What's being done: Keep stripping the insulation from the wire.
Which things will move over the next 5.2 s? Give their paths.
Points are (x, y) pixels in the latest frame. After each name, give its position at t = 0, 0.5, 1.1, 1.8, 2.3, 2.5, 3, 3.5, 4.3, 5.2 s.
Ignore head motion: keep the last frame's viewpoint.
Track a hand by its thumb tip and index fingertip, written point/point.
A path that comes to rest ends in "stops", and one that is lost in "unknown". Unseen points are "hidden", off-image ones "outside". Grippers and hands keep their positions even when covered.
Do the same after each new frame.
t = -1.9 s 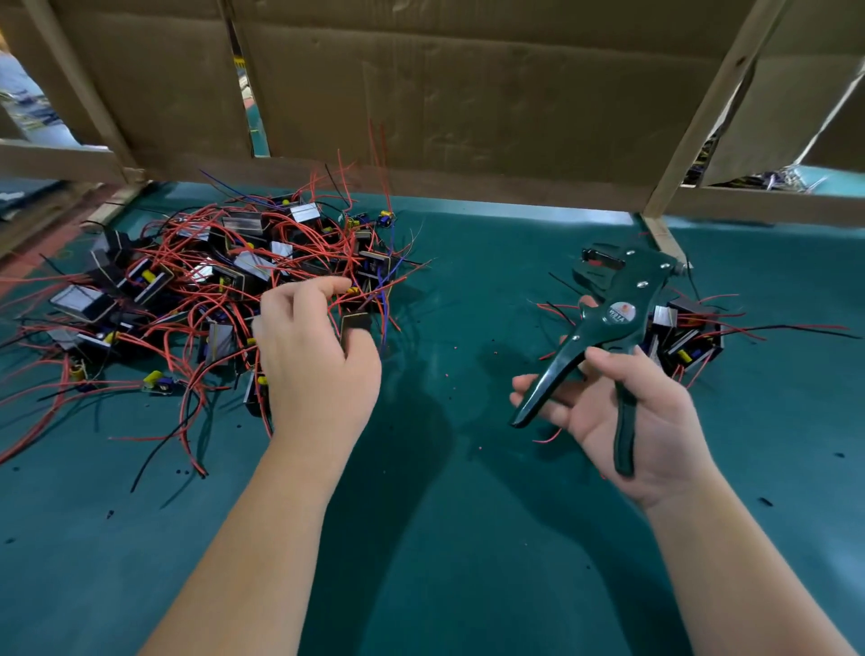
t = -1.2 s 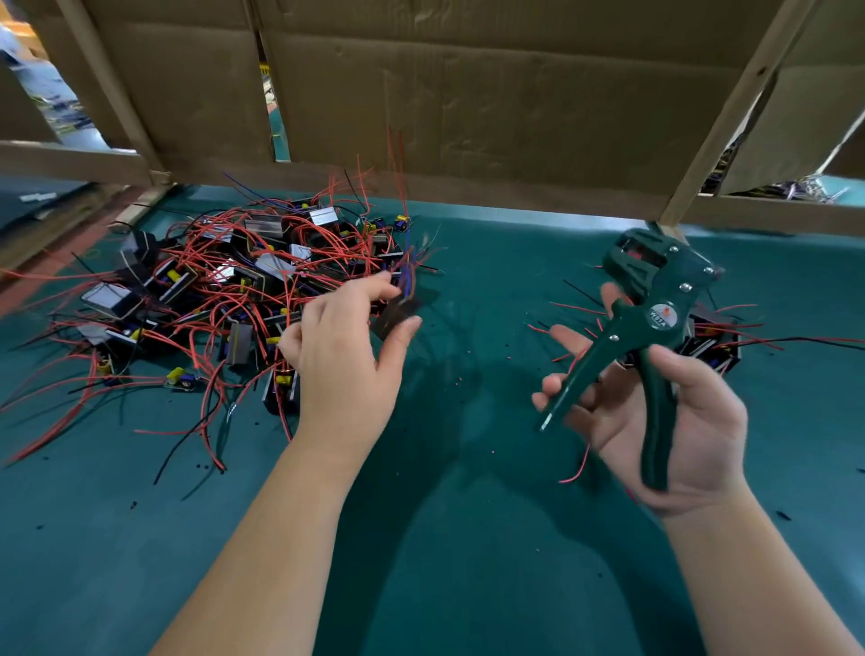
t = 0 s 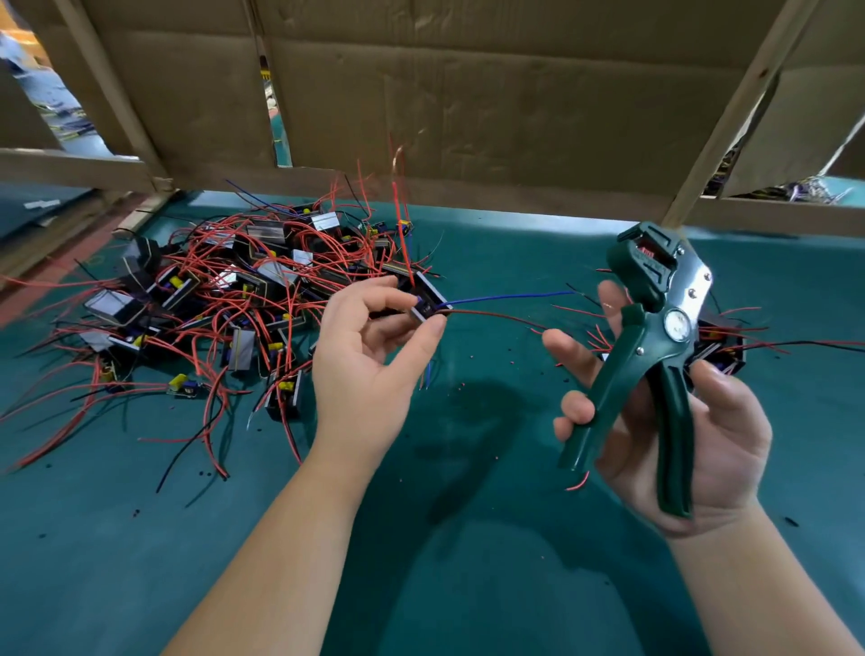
green wire stripper: (662, 334) (658, 333) (633, 339) (636, 340) (624, 344) (612, 346) (594, 347) (577, 350) (552, 369) (537, 388)
small black module with blue, brown and red wires: (424, 295) (451, 179) (441, 248) stops
black module with blue, brown, red and black wires: hidden hidden (386, 238) (441, 193) (444, 270) (393, 298) (437, 338) (484, 391) hidden hidden
left hand: (435, 322)/(418, 307) (470, 182)/(435, 194) (368, 233)/(392, 221) (457, 182)/(441, 207) (447, 267)/(429, 278) (419, 298)/(412, 271) (452, 335)/(448, 305) (407, 308)/(378, 257) (436, 319)/(444, 340) (447, 333)/(450, 342)
right hand: (651, 354)/(582, 296) (680, 360)/(588, 292) (656, 364)/(558, 300) (656, 370)/(562, 305) (642, 375)/(551, 312) (633, 378)/(539, 321) (594, 388)/(512, 342) (571, 393)/(487, 344) (548, 413)/(483, 385) (520, 433)/(470, 416)

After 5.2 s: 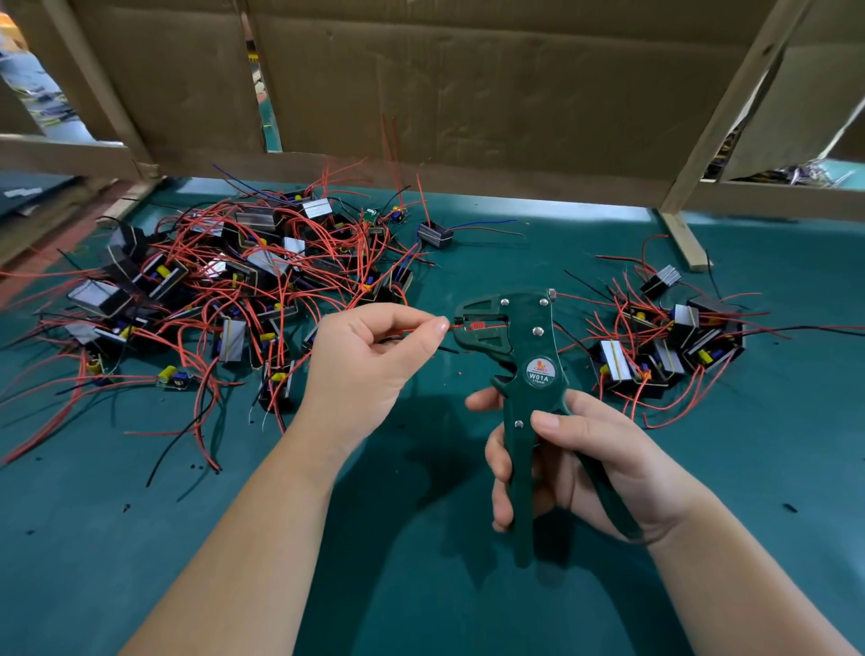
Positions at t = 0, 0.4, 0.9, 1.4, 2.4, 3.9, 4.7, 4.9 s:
green wire stripper: (535, 376) (533, 377) (535, 360) (524, 375) (525, 384) (524, 390) (566, 355) (553, 355)
left hand: (443, 321)/(445, 330) (445, 324)/(452, 336) (433, 316)/(441, 313) (426, 313)/(419, 329) (440, 326)/(435, 345) (436, 343)/(444, 352) (425, 321)/(441, 347) (417, 322)/(454, 326)
right hand: (517, 422)/(467, 405) (514, 422)/(470, 412) (507, 360)/(490, 405) (531, 418)/(463, 417) (512, 435)/(470, 425) (506, 440)/(476, 435) (549, 387)/(503, 377) (531, 402)/(474, 373)

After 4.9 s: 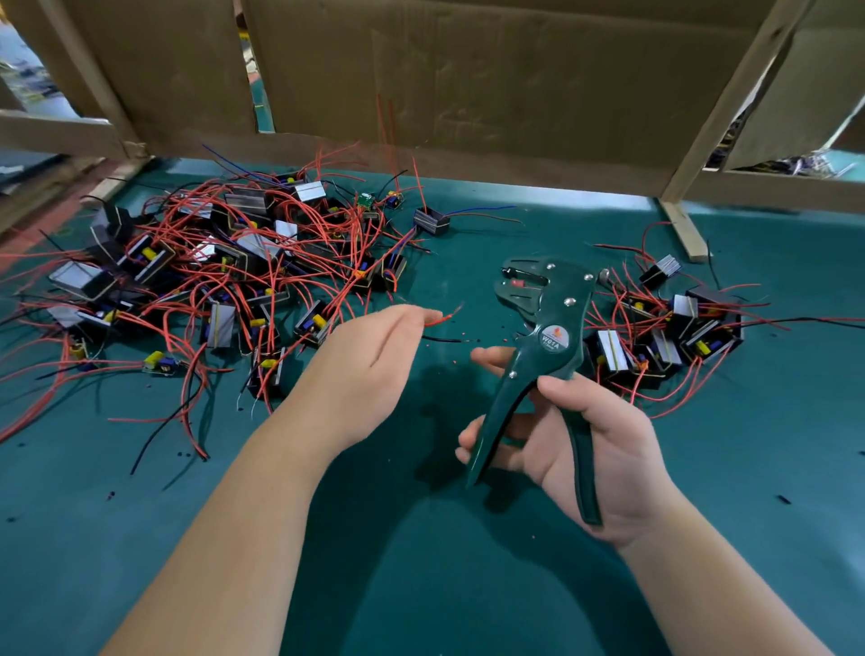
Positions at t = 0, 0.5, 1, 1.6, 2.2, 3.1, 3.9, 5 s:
green wire stripper: (550, 344) (564, 332) (529, 338) (596, 322) (520, 345) (598, 319) (570, 329) (576, 320)
black module with blue, brown, red and black wires: hidden hidden (349, 470) (348, 428) (457, 366) (576, 298) stops
black module with red and black wires: hidden hidden hidden hidden hidden hidden (240, 281) (483, 338)
left hand: (411, 309)/(449, 313) (454, 342)/(461, 367) (443, 375)/(453, 416) (403, 316)/(416, 342) (407, 292)/(415, 294) (313, 305)/(309, 249) (258, 277)/(219, 241) (490, 362)/(445, 337)
right hand: (527, 391)/(469, 362) (538, 380)/(481, 324) (501, 382)/(448, 348) (575, 336)/(515, 319) (490, 408)/(449, 363) (565, 358)/(540, 319) (560, 362)/(511, 331) (596, 369)/(491, 327)

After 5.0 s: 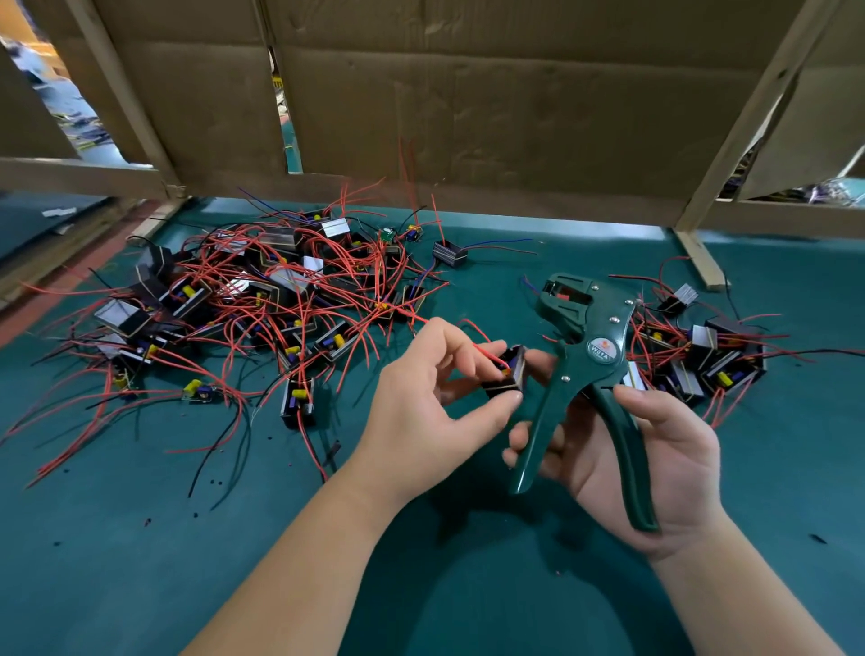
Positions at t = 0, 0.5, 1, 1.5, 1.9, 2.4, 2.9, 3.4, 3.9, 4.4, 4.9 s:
green wire stripper: (595, 356) (594, 358) (543, 380) (578, 371) (594, 367) (605, 364) (591, 375) (559, 398) (557, 398) (557, 396) (590, 370)
black module with red and black wires: (504, 372) (506, 423) (488, 437) (453, 440) (426, 440) (426, 439) (426, 439) (422, 436) (428, 443) (430, 441) (407, 441)
left hand: (511, 395)/(468, 371) (510, 396)/(482, 389) (446, 343)/(454, 314) (480, 341)/(498, 367) (456, 329)/(468, 355) (493, 352)/(493, 369) (457, 325)/(461, 347) (455, 330)/(463, 336) (458, 335)/(471, 347) (458, 338)/(461, 348) (440, 333)/(457, 347)
right hand: (616, 406)/(512, 361) (625, 384)/(507, 363) (548, 442)/(464, 388) (587, 411)/(487, 371) (604, 408)/(515, 373) (613, 414)/(508, 363) (591, 427)/(501, 394) (554, 451)/(479, 433) (540, 445)/(491, 444) (538, 437)/(500, 449) (582, 378)/(525, 405)

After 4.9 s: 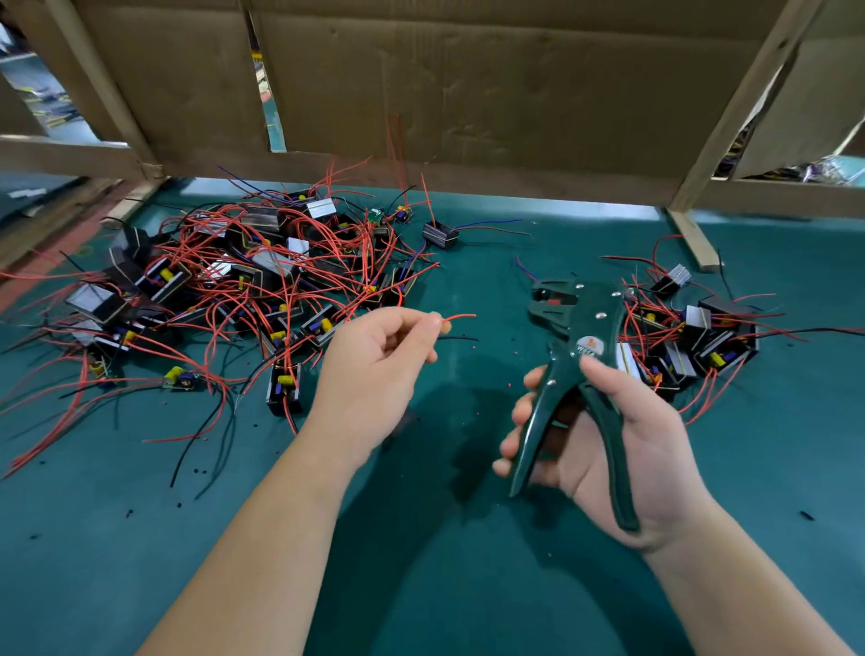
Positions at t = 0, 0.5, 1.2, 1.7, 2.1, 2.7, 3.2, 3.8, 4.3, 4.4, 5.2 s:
green wire stripper: (584, 352) (535, 374) (533, 385) (534, 385) (531, 388) (537, 387) (538, 385) (573, 353) (507, 386) (533, 363) (585, 341)
black module with red and black wires: (397, 426) (399, 428) (399, 436) (399, 436) (390, 433) (400, 432) (407, 430) (412, 432) (456, 433) (483, 417) hidden
left hand: (430, 316)/(447, 329) (424, 310)/(437, 321) (439, 331)/(448, 351) (437, 327)/(445, 350) (438, 328)/(439, 346) (438, 328)/(444, 342) (439, 324)/(443, 336) (429, 325)/(462, 331) (432, 324)/(429, 309) (414, 314)/(427, 295) (347, 342)/(356, 321)
right hand: (576, 360)/(518, 389) (542, 413)/(464, 420) (529, 425)/(470, 439) (530, 425)/(471, 442) (524, 434)/(472, 442) (531, 436)/(482, 440) (518, 424)/(483, 441) (566, 383)/(500, 375) (496, 451)/(429, 409) (510, 432)/(462, 391) (539, 392)/(532, 352)

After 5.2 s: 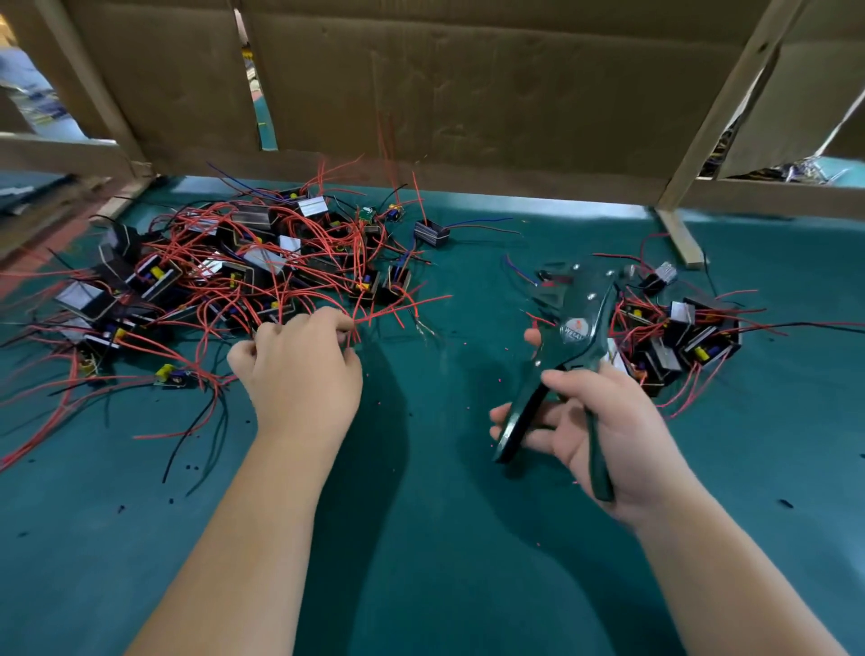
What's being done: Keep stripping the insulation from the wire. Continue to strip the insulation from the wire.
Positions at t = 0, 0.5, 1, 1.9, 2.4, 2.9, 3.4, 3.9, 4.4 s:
green wire stripper: (572, 335) (583, 336) (580, 336) (572, 338) (561, 342) (551, 361) (555, 359) (532, 387) (533, 388)
black and grey module with red and black wires: (317, 312) (319, 308) (297, 208) (380, 366) (380, 407) hidden hidden hidden hidden
left hand: (338, 338)/(348, 318) (324, 318)/(309, 283) (317, 277)/(294, 249) (374, 273)/(390, 250) (393, 302)/(391, 309) (432, 305)/(445, 332) (425, 307)/(440, 331) (437, 332)/(426, 366) (434, 335)/(427, 363)
right hand: (528, 385)/(521, 347) (543, 379)/(550, 362) (537, 391)/(528, 345) (554, 383)/(505, 336) (548, 391)/(495, 340) (543, 411)/(468, 369) (558, 404)/(469, 371) (532, 436)/(456, 409) (518, 410)/(458, 419)

